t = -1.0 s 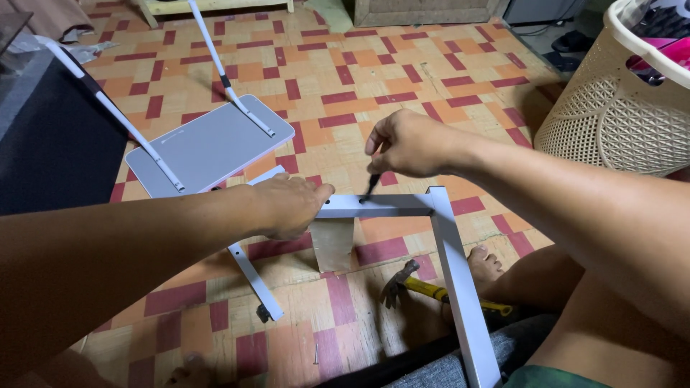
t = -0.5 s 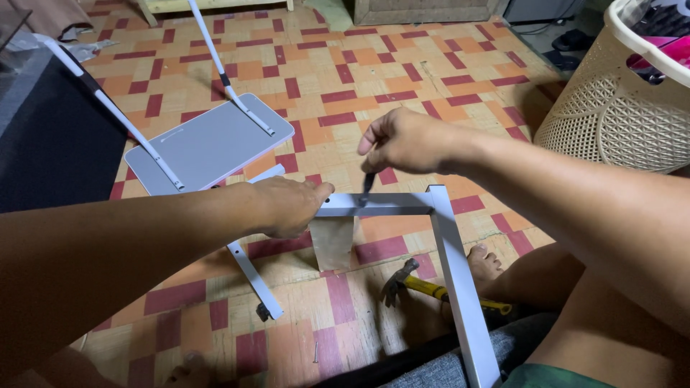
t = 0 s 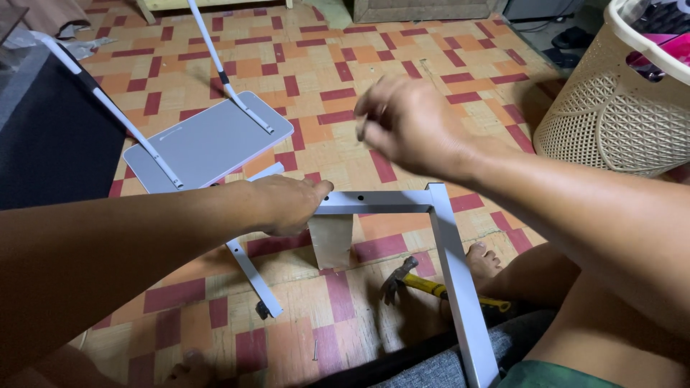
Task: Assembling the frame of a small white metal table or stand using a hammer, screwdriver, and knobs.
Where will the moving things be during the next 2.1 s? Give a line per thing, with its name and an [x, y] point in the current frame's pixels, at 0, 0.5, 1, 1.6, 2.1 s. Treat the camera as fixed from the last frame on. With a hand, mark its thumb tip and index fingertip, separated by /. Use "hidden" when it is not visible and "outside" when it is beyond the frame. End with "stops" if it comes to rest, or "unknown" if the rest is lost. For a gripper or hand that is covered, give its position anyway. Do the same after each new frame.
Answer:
small black screwdriver: [362, 129] hidden hidden hidden [345, 181]
right hand: [362, 133]/[360, 125] [372, 214]/[377, 209] [387, 252]/[395, 244] [372, 294]/[381, 277] [350, 245]/[345, 214]

